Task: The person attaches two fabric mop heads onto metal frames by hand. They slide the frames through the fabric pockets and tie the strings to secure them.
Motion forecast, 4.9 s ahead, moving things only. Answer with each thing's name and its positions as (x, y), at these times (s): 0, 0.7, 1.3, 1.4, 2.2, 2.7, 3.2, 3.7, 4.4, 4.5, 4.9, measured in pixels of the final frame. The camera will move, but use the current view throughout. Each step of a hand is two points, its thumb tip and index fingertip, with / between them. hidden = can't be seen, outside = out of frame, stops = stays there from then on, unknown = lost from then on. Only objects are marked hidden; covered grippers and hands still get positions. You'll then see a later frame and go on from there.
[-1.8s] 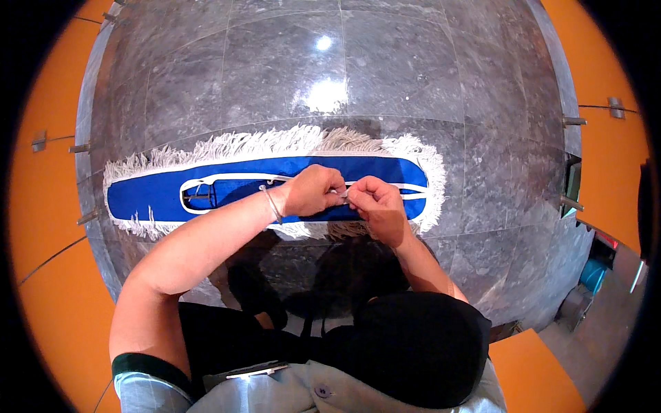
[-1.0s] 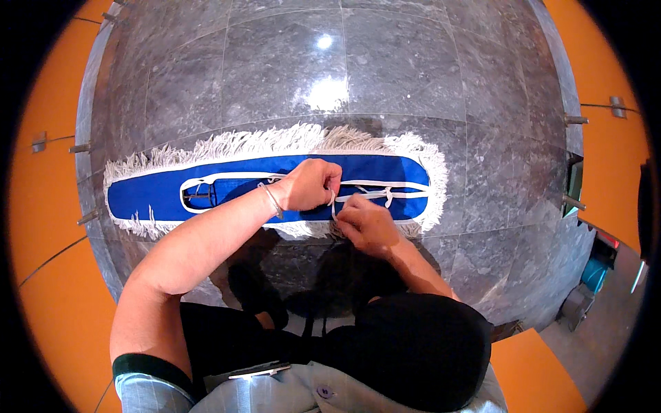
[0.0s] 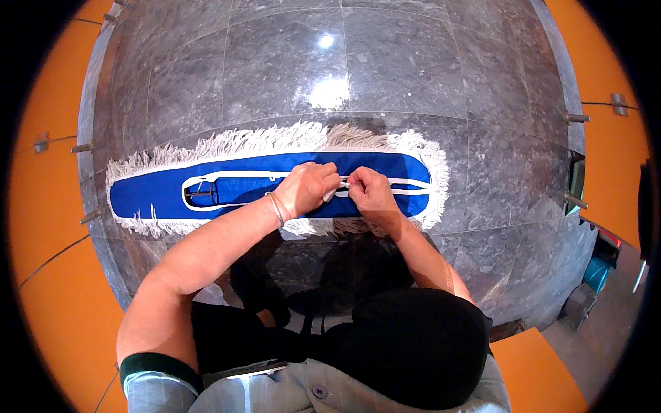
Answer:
blue mop head with white fringe: (283, 182) (252, 188) (238, 188) (235, 189) (236, 189) (232, 191) (227, 189) (231, 189) (233, 189) (232, 190) (239, 186)
left hand: (327, 188)/(330, 186) (250, 198)/(258, 188) (281, 180)/(282, 177) (278, 177)/(277, 174) (269, 169)/(271, 167) (270, 177)/(277, 182) (279, 204)/(283, 195) (271, 189)/(275, 192) (272, 200)/(282, 199) (273, 200)/(284, 200) (267, 188)/(260, 185)
right hand: (351, 186)/(352, 183) (384, 192)/(376, 181) (312, 216)/(312, 209) (314, 226)/(311, 219) (280, 206)/(286, 199) (270, 222)/(275, 218) (278, 184)/(281, 180) (281, 196)/(284, 195) (280, 195)/(268, 184) (280, 196)/(269, 187) (310, 189)/(314, 188)

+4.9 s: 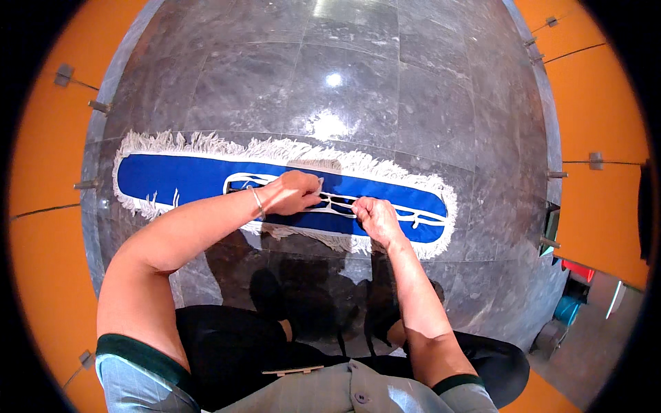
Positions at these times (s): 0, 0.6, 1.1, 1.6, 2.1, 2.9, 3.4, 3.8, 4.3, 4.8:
left hand: (317, 201)/(310, 196) (340, 211)/(334, 205) (331, 202)/(326, 197) (338, 203)/(345, 199) (331, 200)/(329, 195) (248, 199)/(258, 184) (256, 187)/(261, 178) (258, 181)/(255, 178) (276, 179)/(283, 182) (277, 197)/(279, 200)
right hand: (355, 209)/(357, 208) (352, 188)/(348, 191) (344, 207)/(342, 208) (342, 194)/(336, 190) (339, 199)/(341, 201) (271, 207)/(279, 208) (266, 212)/(272, 216) (284, 192)/(282, 190) (273, 196)/(274, 192) (274, 191)/(277, 180)

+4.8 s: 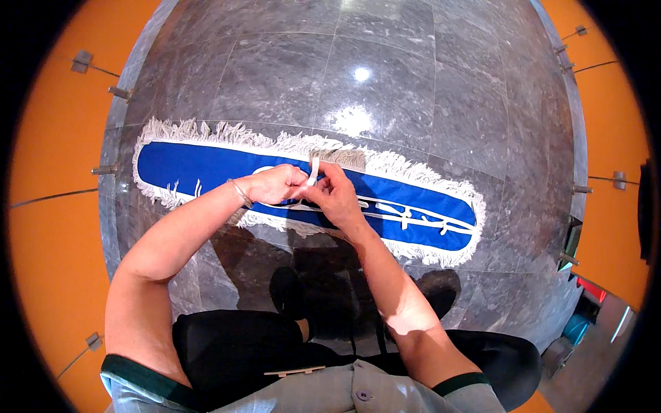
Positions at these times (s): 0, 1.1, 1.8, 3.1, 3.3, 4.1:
left hand: (308, 195)/(310, 198) (300, 189)/(307, 183) (310, 189)/(307, 189) (306, 185)/(306, 181) (308, 181)/(306, 177) (284, 194)/(282, 178)
right hand: (306, 189)/(309, 178) (313, 192)/(307, 188) (313, 193)/(316, 192) (312, 185)/(310, 181) (310, 185)/(309, 180) (316, 183)/(314, 179)

